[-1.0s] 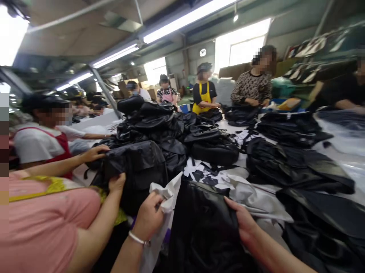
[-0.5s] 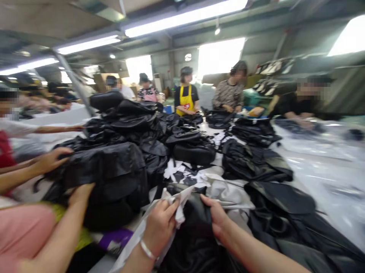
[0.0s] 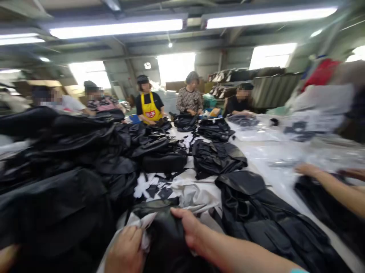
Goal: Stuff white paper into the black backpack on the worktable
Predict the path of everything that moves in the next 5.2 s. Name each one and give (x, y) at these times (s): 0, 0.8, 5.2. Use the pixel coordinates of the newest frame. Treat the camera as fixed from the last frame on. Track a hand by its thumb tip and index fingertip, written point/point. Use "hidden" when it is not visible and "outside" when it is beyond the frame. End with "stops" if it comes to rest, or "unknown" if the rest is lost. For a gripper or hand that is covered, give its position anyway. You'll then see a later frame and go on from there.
black backpack: (168, 243) (165, 267) (160, 250)
right hand: (172, 211)/(165, 218) (174, 217)/(168, 223) (173, 211)/(171, 204)

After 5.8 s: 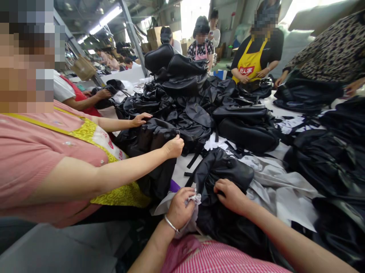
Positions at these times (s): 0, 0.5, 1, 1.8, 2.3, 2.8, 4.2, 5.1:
crumpled white paper sheet: (180, 205) (181, 204) (185, 201) (186, 196) (178, 207) (190, 204) (187, 205) (183, 204)
left hand: (193, 199)/(198, 196) (193, 200)/(198, 196) (193, 199)/(200, 195) (191, 192)/(193, 192) (185, 199)/(192, 195) (226, 206)/(227, 197) (201, 206)/(206, 201) (183, 181)/(187, 181)
right hand: (222, 195)/(216, 195) (211, 197)/(211, 193) (222, 193)/(220, 194) (234, 193)/(230, 198) (231, 195)/(229, 203) (229, 197)/(231, 207) (232, 193)/(231, 200) (234, 198)/(235, 208)

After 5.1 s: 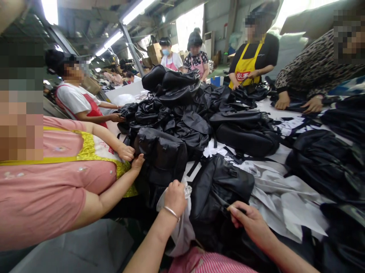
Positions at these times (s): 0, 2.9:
crumpled white paper sheet: (180, 216) (202, 169)
left hand: (180, 191)/(185, 191) (227, 172)/(225, 169)
right hand: (230, 208)/(232, 219) (215, 240)/(208, 224)

